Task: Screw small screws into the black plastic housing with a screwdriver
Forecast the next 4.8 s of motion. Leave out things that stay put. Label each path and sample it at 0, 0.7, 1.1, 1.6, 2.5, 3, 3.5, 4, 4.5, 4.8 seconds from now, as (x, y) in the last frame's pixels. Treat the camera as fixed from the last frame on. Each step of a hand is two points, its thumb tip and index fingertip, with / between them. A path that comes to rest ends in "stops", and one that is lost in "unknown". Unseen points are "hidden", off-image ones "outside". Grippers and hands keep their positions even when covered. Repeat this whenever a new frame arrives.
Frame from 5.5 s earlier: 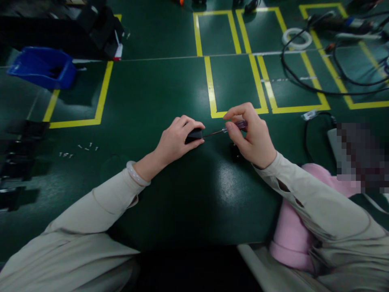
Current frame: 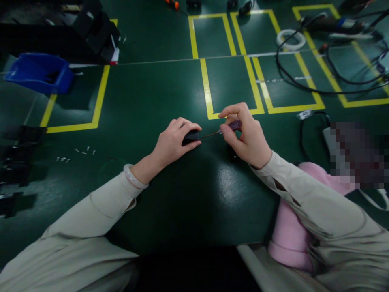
purple-handled screwdriver: (222, 131) (221, 130) (221, 131) (221, 131) (220, 134) (219, 133) (213, 127) stops
right hand: (222, 127)/(220, 120) (222, 128)/(219, 123) (221, 128)/(219, 124) (219, 128)/(219, 125) (217, 128)/(220, 130) (216, 128)/(219, 128) (206, 122)/(209, 120) stops

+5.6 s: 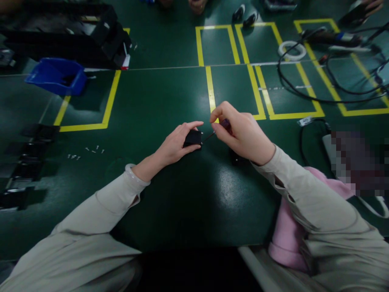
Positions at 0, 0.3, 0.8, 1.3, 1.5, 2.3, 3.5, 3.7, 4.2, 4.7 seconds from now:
purple-handled screwdriver: (217, 131) (218, 132) (213, 131) (212, 130) (213, 128) (218, 118) (217, 117) (217, 117) (217, 116) (216, 114)
left hand: (199, 146)/(202, 124) (200, 147)/(203, 125) (199, 147)/(202, 128) (198, 145)/(197, 141) (199, 144)/(198, 140) (190, 151)/(190, 151) outside outside (2, 181)/outside (10, 146)/(2, 144)
right hand: (213, 126)/(211, 124) (212, 127)/(212, 127) (211, 126)/(206, 118) (209, 130)/(201, 121) (203, 130)/(204, 128) (214, 109)/(214, 112) (210, 109)/(218, 112) stops

